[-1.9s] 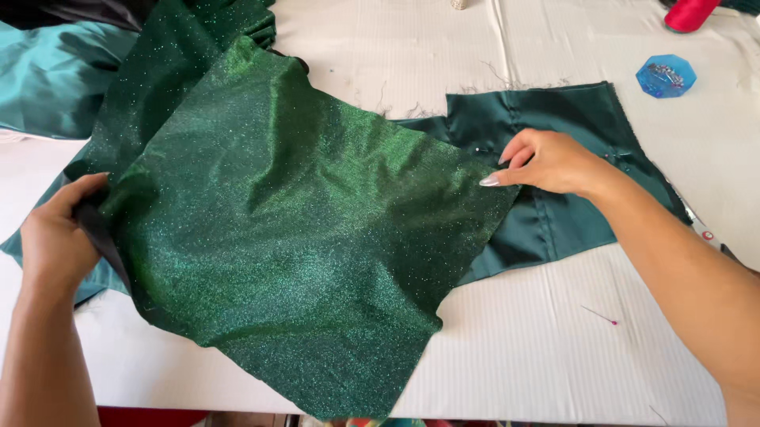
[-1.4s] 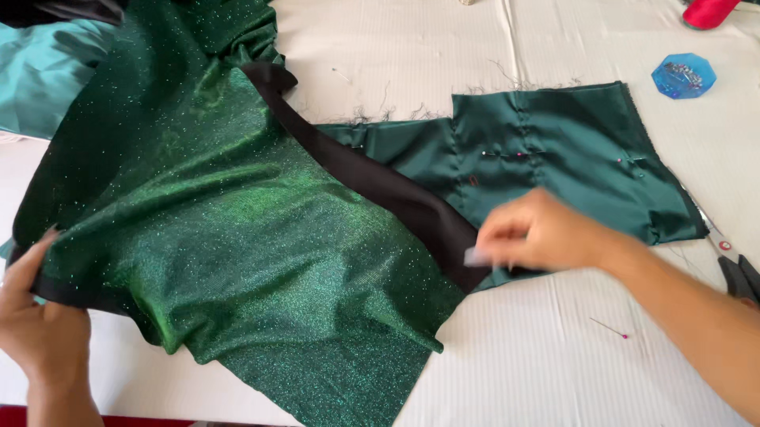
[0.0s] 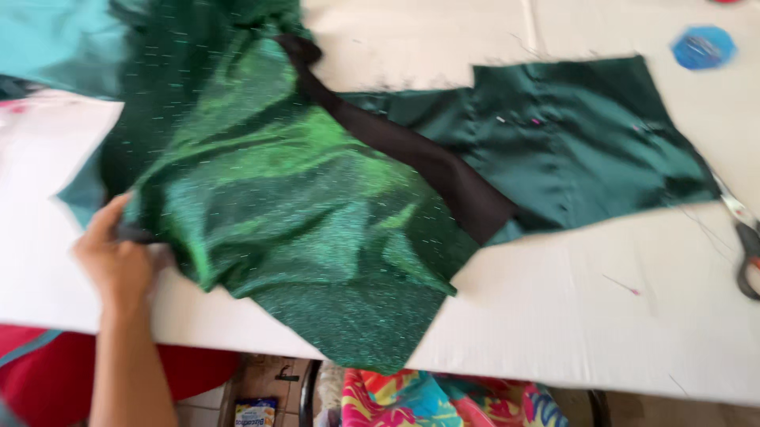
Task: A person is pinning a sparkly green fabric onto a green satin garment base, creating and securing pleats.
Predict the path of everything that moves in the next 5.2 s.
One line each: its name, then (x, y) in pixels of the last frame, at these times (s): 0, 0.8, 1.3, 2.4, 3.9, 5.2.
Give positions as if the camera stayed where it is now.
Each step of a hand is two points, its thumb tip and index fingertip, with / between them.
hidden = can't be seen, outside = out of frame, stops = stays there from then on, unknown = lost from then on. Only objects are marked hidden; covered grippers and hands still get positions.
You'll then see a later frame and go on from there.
sparkly green fabric: (285, 196) (288, 210) (311, 187) (251, 151) (284, 165) (298, 172)
left hand: (144, 250)/(134, 196) (87, 173)/(92, 167) (136, 60)/(122, 83) outside (210, 101)/(206, 70) (161, 94)/(170, 92)
right hand: (693, 341)/(684, 313) (533, 244)/(517, 222) (562, 242)/(557, 236) (502, 235)/(494, 213) (509, 214)/(499, 190) (528, 167)/(528, 161)

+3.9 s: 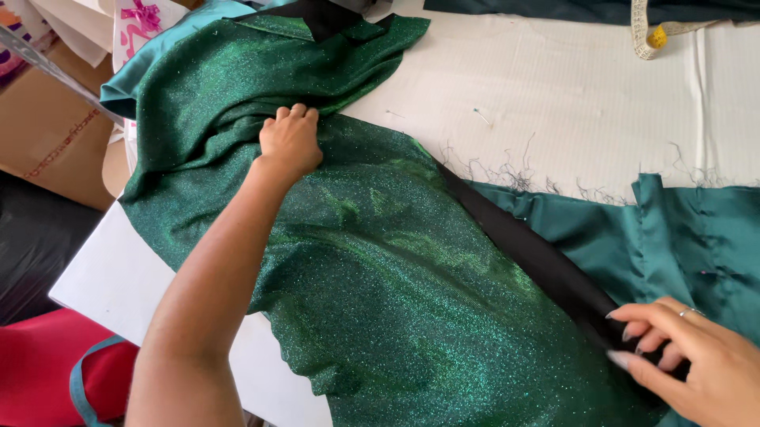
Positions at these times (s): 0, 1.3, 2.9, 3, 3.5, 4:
sparkly green fabric: (368, 231) (381, 246) (381, 259) (367, 261) (385, 139) (348, 278)
left hand: (310, 147)/(314, 116) (269, 137)/(277, 133) (170, 296)/(174, 304) (155, 243)/(158, 254) (53, 50)/(54, 28) (127, 158)/(105, 144)
right hand: (623, 356)/(614, 322) (667, 317)/(666, 304) unknown

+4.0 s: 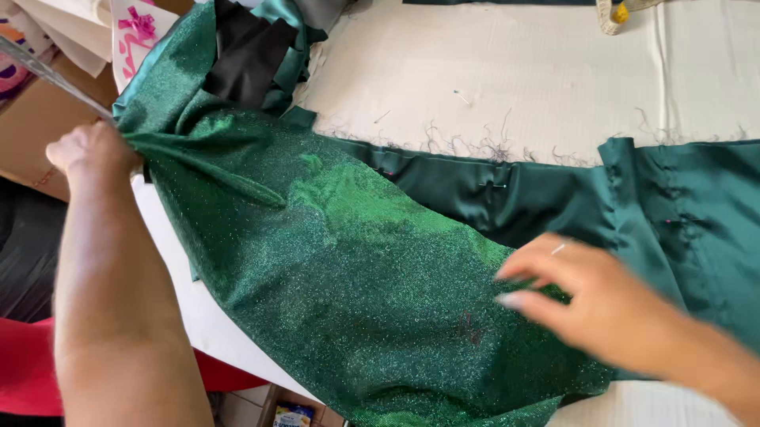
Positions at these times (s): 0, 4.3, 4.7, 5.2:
sparkly green fabric: (338, 249) (360, 252) (373, 258) (366, 256)
left hand: (130, 156)/(108, 145) (268, 116)/(265, 108) (288, 126)/(283, 123) (289, 134)/(289, 129)
right hand: (508, 310)/(500, 286) (603, 310)/(626, 316) (616, 322)/(641, 333) (621, 359)/(593, 348)

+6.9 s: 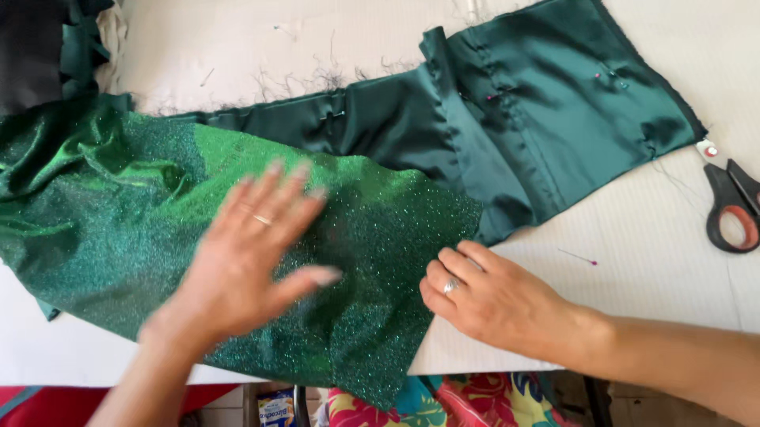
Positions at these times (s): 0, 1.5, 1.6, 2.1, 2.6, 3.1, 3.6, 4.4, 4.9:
sparkly green fabric: (208, 225) (216, 251) (217, 250) (227, 251) (235, 251) (208, 266) (195, 281) stops
red thread: (336, 230) (336, 230) (336, 230) (336, 230) (336, 230) (336, 230) (336, 230) (358, 243) (355, 245)
left hand: (334, 277)/(325, 191) (394, 407)/(419, 360) (396, 408)/(421, 361) (412, 418)/(436, 368) (431, 421)/(458, 373) (377, 339)/(358, 306) (374, 285)/(298, 210) stops
right hand: (440, 287)/(428, 281) (479, 204)/(488, 194) (482, 207)/(492, 194) (499, 211)/(509, 195) (521, 211)/(528, 195) (505, 202)/(519, 179) (354, 242)/(343, 229) (352, 244)/(355, 240) (351, 245)/(348, 238)

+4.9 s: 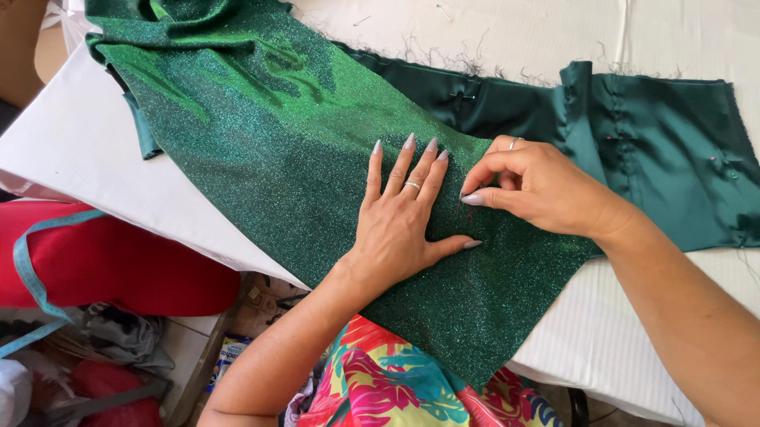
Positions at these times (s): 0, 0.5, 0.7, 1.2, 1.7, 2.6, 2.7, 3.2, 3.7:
red thread: (465, 206) (467, 203) (466, 206) (466, 207) (464, 205) (487, 217) (483, 212) (483, 212) (467, 208)
right hand: (470, 202)/(468, 197) (481, 198)/(472, 194) (478, 198)/(466, 185) (483, 204)/(476, 199) (467, 194)/(472, 184) (527, 226)/(544, 241) (575, 256)/(575, 253) (547, 246)/(541, 219) (472, 211)/(472, 202)

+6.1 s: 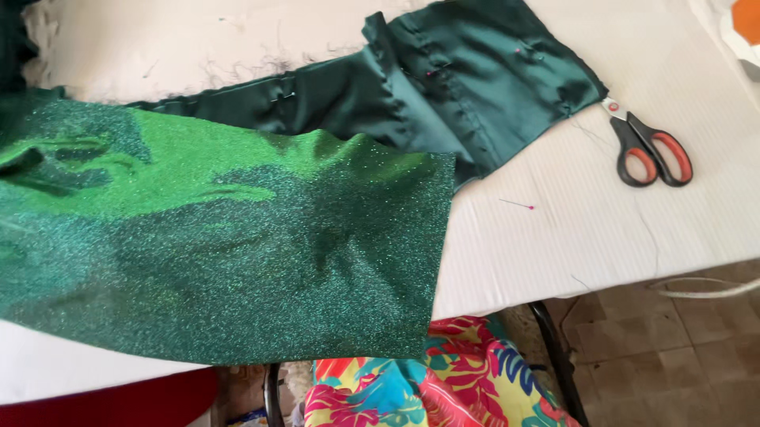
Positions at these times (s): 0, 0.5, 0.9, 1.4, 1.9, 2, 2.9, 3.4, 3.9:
sparkly green fabric: (208, 219) (208, 219) (208, 219) (208, 219) (208, 219) (208, 219) (195, 228) (185, 237) (192, 247)

